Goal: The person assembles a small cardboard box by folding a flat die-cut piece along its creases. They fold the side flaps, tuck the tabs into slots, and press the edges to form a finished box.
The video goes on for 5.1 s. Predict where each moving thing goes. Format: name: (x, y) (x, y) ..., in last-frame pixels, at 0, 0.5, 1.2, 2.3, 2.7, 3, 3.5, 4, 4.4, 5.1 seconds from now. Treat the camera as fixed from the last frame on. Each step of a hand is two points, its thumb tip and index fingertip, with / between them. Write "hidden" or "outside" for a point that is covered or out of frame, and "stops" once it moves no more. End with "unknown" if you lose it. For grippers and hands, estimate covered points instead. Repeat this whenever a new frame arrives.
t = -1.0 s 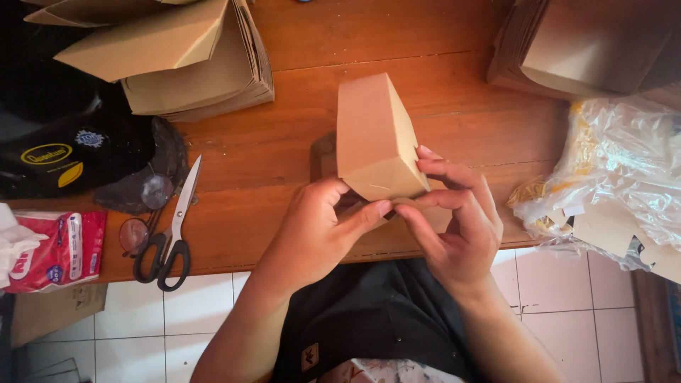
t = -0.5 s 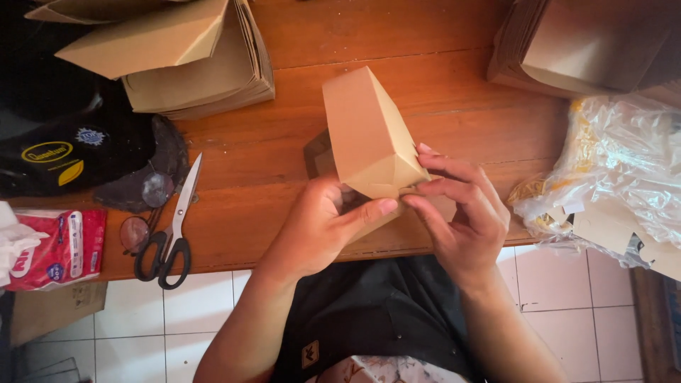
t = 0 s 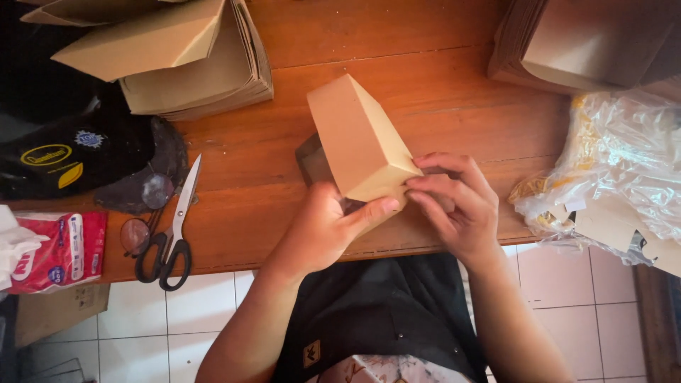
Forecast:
brown cardboard box: (358, 154) (415, 176) (387, 189) (390, 191) (388, 192) (391, 190) (389, 193) (380, 195) (391, 191) (426, 174)
left hand: (396, 202)/(397, 169) (376, 226)/(392, 221) (320, 159)/(330, 122) (349, 174)/(348, 142) (349, 171)/(353, 136) (346, 167)/(354, 127) (359, 163)/(352, 106) (355, 166)/(341, 124) (334, 176)/(350, 158) (381, 169)/(360, 152)
right hand: (409, 190)/(411, 180) (502, 159)/(498, 132) (444, 154)/(437, 137) (417, 159)/(408, 140) (418, 154)/(412, 137) (417, 152)/(405, 127) (404, 150)/(395, 118) (419, 187)/(428, 183) (437, 189)/(427, 182) (462, 165)/(477, 128)

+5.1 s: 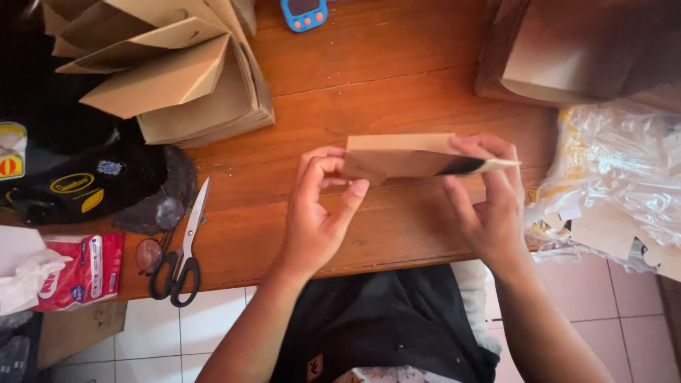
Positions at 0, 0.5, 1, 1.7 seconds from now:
brown cardboard box: (410, 186) outside outside (656, 129)
left hand: (365, 184)/(347, 169) (619, 201)/(598, 119) outside (638, 149)/(625, 92)
right hand: (444, 177)/(456, 141) outside outside (658, 164)/(646, 188)

